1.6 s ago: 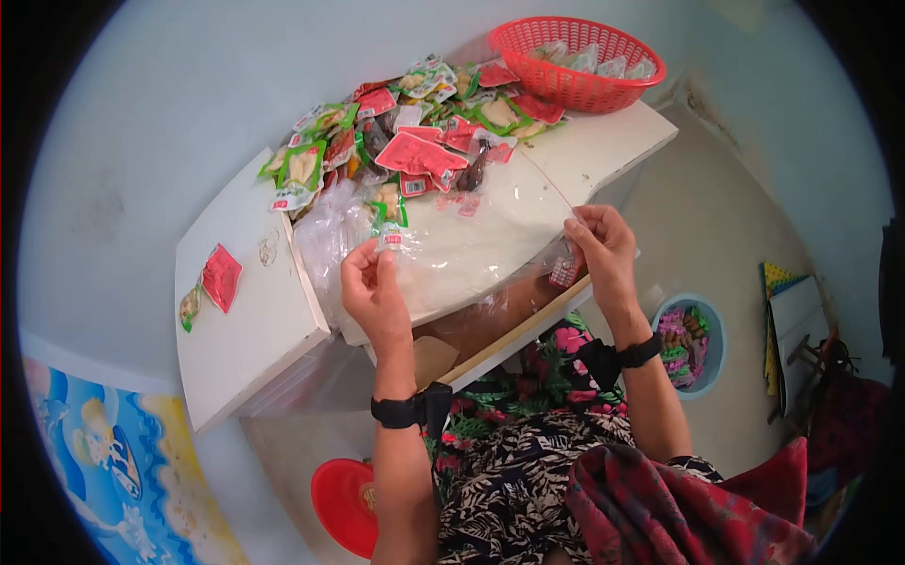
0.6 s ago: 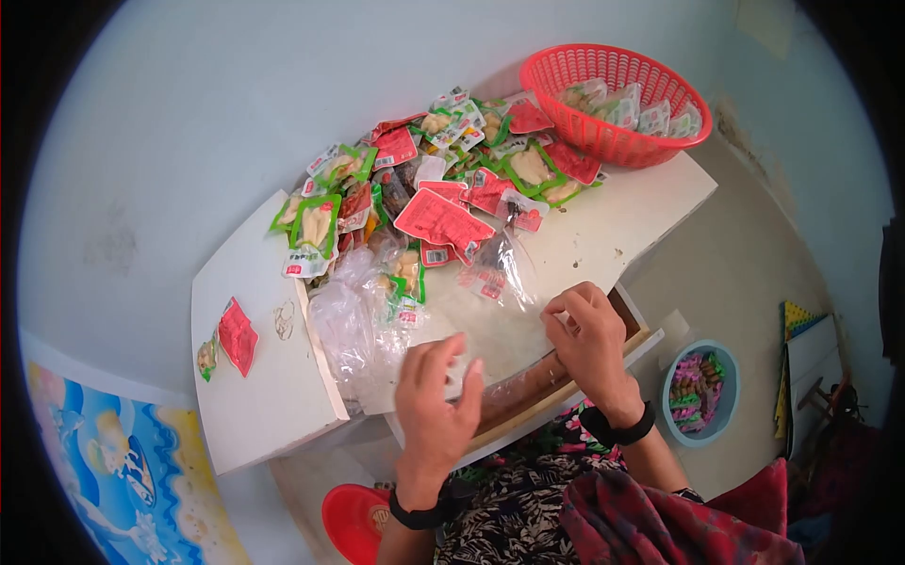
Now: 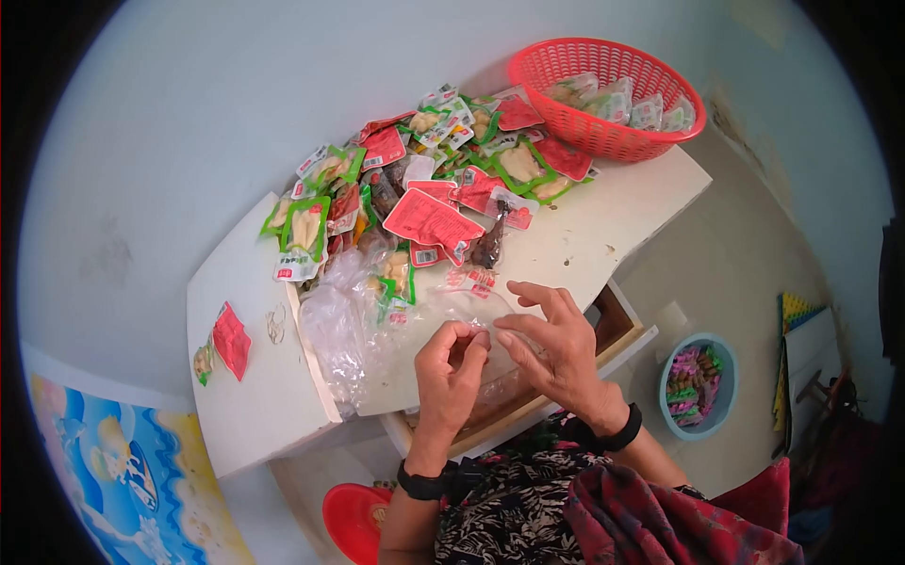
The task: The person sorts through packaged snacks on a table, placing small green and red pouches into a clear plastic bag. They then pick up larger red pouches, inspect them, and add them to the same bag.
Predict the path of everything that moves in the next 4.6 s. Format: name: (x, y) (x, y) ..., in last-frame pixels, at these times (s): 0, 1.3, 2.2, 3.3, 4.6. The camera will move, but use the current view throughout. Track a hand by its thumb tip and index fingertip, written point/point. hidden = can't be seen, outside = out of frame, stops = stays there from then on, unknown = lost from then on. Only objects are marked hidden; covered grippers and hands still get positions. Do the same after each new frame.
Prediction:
clear zip bag: (460, 339) (453, 327) (453, 328) (463, 310) (471, 315)
clear pouch of dark meat: (489, 243) (518, 235) (581, 197) stops
red snack pouch: (433, 223) (433, 223) (449, 228) (535, 282) (467, 344)
left hand: (482, 336)/(482, 336) (472, 342)/(465, 346) (470, 344)/(468, 346) (482, 337)/(479, 341) (532, 337)/(529, 301)
right hand: (506, 337)/(509, 323) (542, 198)/(544, 179) (489, 238)/(488, 204) (546, 314)/(540, 301) (537, 348)/(535, 349)

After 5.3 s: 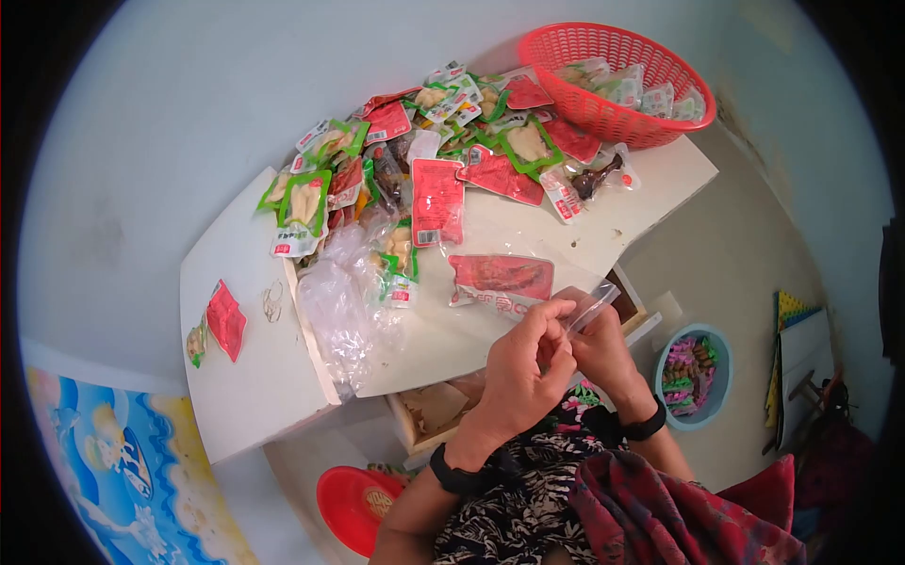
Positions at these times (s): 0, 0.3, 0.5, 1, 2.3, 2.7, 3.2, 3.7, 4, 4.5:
clear zip bag: (516, 282) (506, 290) (521, 304) (471, 312) (497, 300) (502, 297) (512, 296) (509, 295) (508, 298) (526, 260)
red snack pouch: (501, 280) (479, 280) (512, 289) (440, 308) (479, 303) (477, 303) (465, 302) stops
red snack pouch: (437, 202) (437, 202) (437, 202) (437, 202) (437, 202) (437, 202) (438, 200) (428, 179) (360, 157) (568, 316)
left hand: (566, 347)/(568, 307) (541, 311)/(528, 269) (507, 265)/(476, 202) (529, 261)/(535, 225) (475, 296)/(467, 270) (450, 270)/(438, 241) (431, 213)/(404, 199) (421, 199)/(418, 200) (370, 207)/(368, 187) (517, 323)/(526, 319)
right hand: (546, 322)/(545, 316) (536, 313)/(527, 320) (529, 321)/(524, 327) (531, 329)/(529, 322) (529, 324)/(513, 328) (566, 294)/(552, 295) (584, 319)/(567, 316) (575, 315)/(561, 313) (579, 319)/(566, 312) (687, 293)/(597, 300)

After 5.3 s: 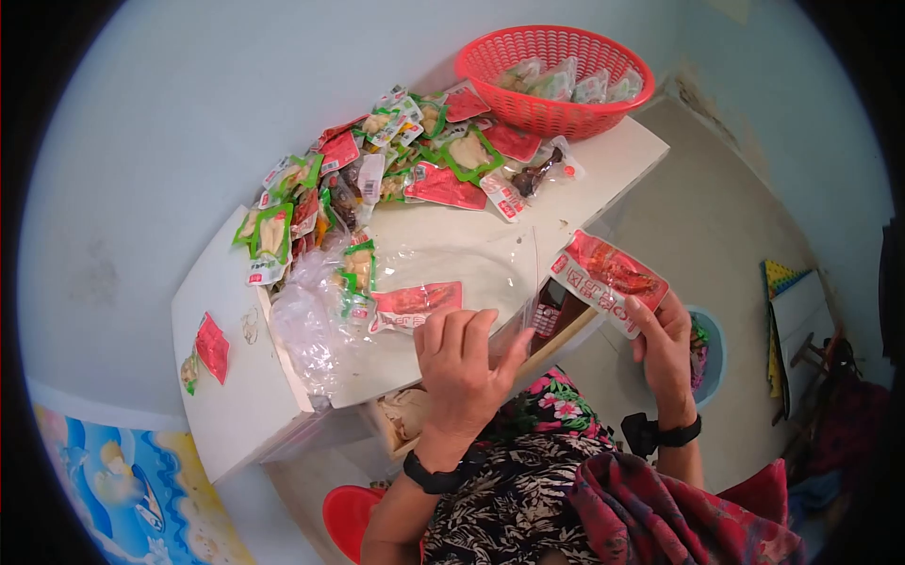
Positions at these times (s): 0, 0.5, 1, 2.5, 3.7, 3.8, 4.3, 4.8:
red snack pouch: (608, 280) (562, 283) (467, 274) (415, 262) stops
red snack pouch: (445, 186) (445, 186) (445, 186) (445, 186) (440, 144) (443, 147) (487, 338) (594, 260)
left hand: (516, 335)/(494, 314) (506, 310)/(503, 298) (517, 322)/(523, 300) (448, 339)/(445, 324) (445, 342)/(441, 329) (444, 342)/(440, 326) (446, 341)/(450, 326) (489, 326)/(468, 292)
right hand: (633, 295)/(625, 280) (590, 296)/(579, 282) (505, 287)/(497, 283) (530, 226)/(515, 226) (461, 136)/(464, 134) (465, 137)/(470, 138) (506, 324)/(502, 310) (628, 281)/(617, 269)

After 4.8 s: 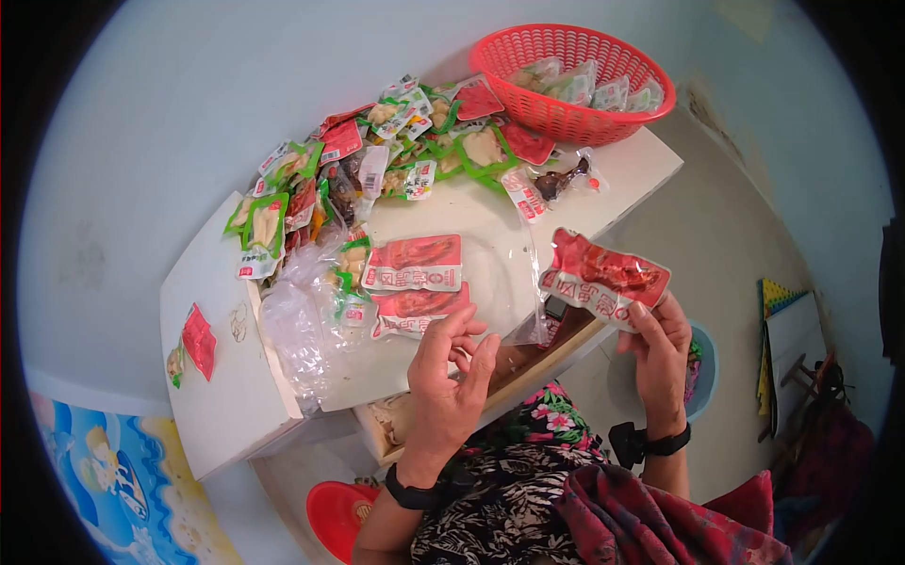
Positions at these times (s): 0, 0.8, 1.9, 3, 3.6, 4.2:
clear zip bag: (467, 285) (457, 282) (471, 287) (471, 308) stops
red snack pouch: (605, 278) (532, 298) (448, 301) (430, 314) stops
left hand: (494, 342)/(473, 305) (545, 307)/(506, 284) (541, 312)/(537, 299) (411, 326)/(403, 293) stops
right hand: (639, 304)/(629, 290) (565, 306)/(551, 293) (509, 321)/(497, 315) (469, 329)/(475, 312) (518, 156)/(512, 155) (488, 119)/(480, 108)

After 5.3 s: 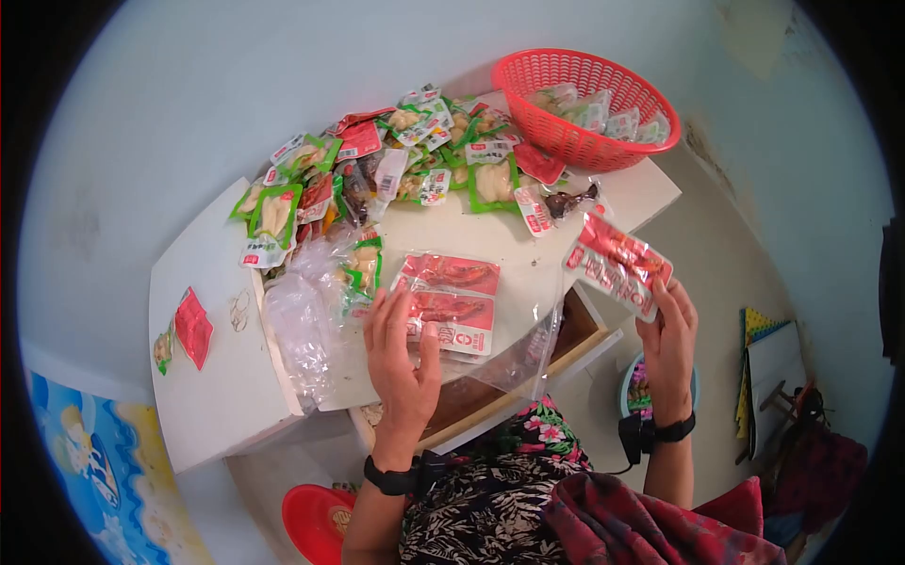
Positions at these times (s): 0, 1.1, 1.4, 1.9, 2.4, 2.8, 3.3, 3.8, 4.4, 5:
clear zip bag: (478, 318) (488, 307) (485, 308) (493, 306) (490, 306) (485, 310) (487, 317) (472, 327) (469, 322) (468, 311)
red snack pouch: (618, 264) (583, 321) (589, 325) (586, 321) (480, 292) (457, 281) (448, 282) (448, 282) (438, 282) (439, 274)
left hand: (425, 328)/(409, 294) (520, 341)/(510, 330) (524, 346)/(514, 338) (537, 344)/(537, 341) (552, 351)/(555, 346) (537, 360)/(536, 351) (449, 357)/(408, 286) (445, 366)/(426, 296) (481, 381)/(432, 305) (478, 365)/(430, 309)
right hand: (662, 279)/(652, 284) (626, 325)/(612, 330) (628, 332)/(616, 335) (625, 330)/(610, 331) (531, 295)/(519, 296) (514, 280)/(493, 278) (522, 323)/(525, 306) (499, 334)/(493, 320) (475, 324)/(485, 289) (503, 315)/(499, 303)

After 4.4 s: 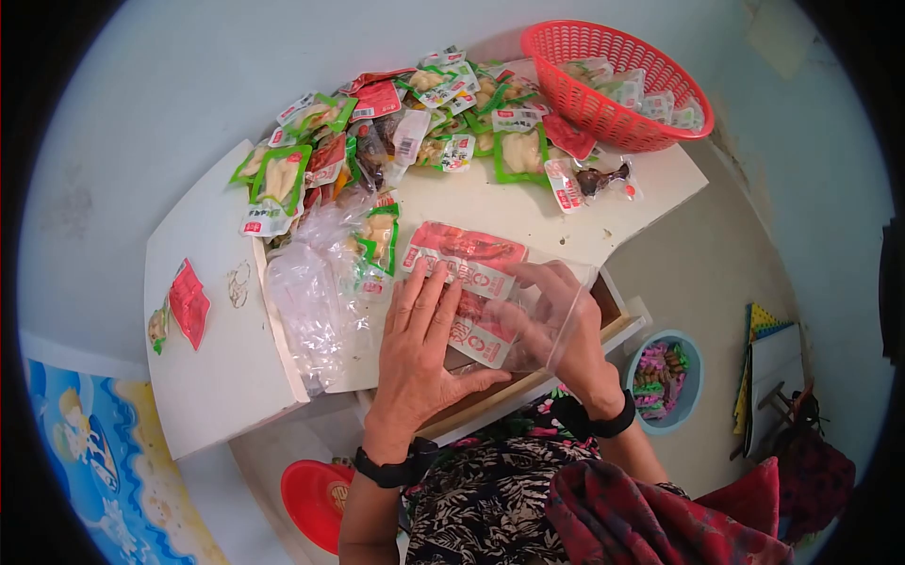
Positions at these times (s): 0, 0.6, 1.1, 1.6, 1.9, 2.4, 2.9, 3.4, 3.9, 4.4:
clear zip bag: (495, 304) (494, 290) (496, 284) (494, 284) (494, 287) (493, 285) (496, 289) (496, 288) (495, 286) (477, 290)
red snack pouch: (568, 136) (568, 136) (568, 136) (561, 133) (559, 131) (550, 114) (635, 280) (582, 304) (533, 311) (509, 303)
left hand: (504, 368)/(455, 283) (501, 350)/(452, 286) (502, 346)/(453, 286) (501, 346)/(452, 286) (498, 345)/(453, 286) (497, 341)/(451, 286) (491, 337)/(457, 282) (487, 331)/(460, 280) (459, 322)/(456, 283) (440, 323)/(425, 277)
right hand: (502, 307)/(514, 268) (531, 297)/(528, 283) (614, 172)/(610, 162) (567, 150)/(582, 138) (563, 149)/(578, 151) (602, 112)/(609, 110) (683, 287)/(670, 289) (634, 301)/(624, 304) (591, 298)/(579, 303) (563, 289)/(558, 286)

